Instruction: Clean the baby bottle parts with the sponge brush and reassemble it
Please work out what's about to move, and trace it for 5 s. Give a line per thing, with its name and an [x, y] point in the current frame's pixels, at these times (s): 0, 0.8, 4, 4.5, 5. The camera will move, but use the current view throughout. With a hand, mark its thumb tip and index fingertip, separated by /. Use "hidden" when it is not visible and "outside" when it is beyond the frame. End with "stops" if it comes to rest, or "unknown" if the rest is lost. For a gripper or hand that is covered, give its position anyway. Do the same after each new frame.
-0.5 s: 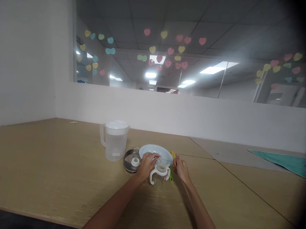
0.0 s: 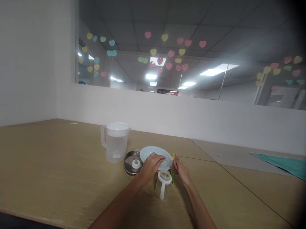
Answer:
left hand: [163, 160]/[167, 159] [153, 147]/[156, 145] unknown

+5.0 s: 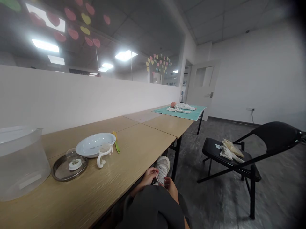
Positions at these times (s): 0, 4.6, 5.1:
right hand: [161, 181]/[163, 179] [160, 177]/[159, 174] [159, 171]/[159, 173]

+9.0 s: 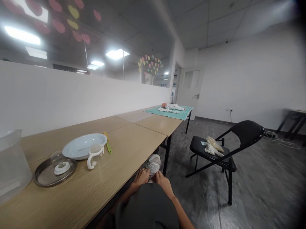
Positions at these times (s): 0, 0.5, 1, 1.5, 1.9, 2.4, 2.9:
left hand: [148, 173]/[150, 174] [149, 177]/[150, 176] [151, 174]/[152, 177] [152, 173]/[152, 175] [152, 174]/[152, 175] [152, 175]/[153, 179] [155, 171]/[154, 172]
right hand: [157, 176]/[155, 177] [157, 170]/[155, 172] [157, 169]/[156, 171] [158, 173]/[155, 172] [155, 177]/[152, 176] [154, 178]/[154, 175] [155, 175]/[154, 176]

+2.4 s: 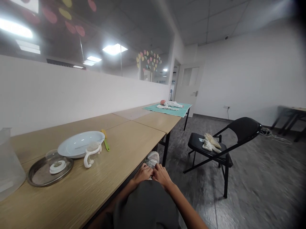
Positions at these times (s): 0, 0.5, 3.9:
left hand: [151, 172]/[152, 176] [154, 168]/[153, 169] [152, 174]/[152, 176]

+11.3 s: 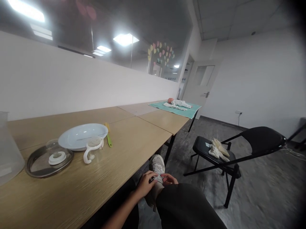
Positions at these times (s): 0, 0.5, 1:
left hand: [156, 180]/[159, 174] [156, 172]/[158, 173] [156, 175]/[158, 175]

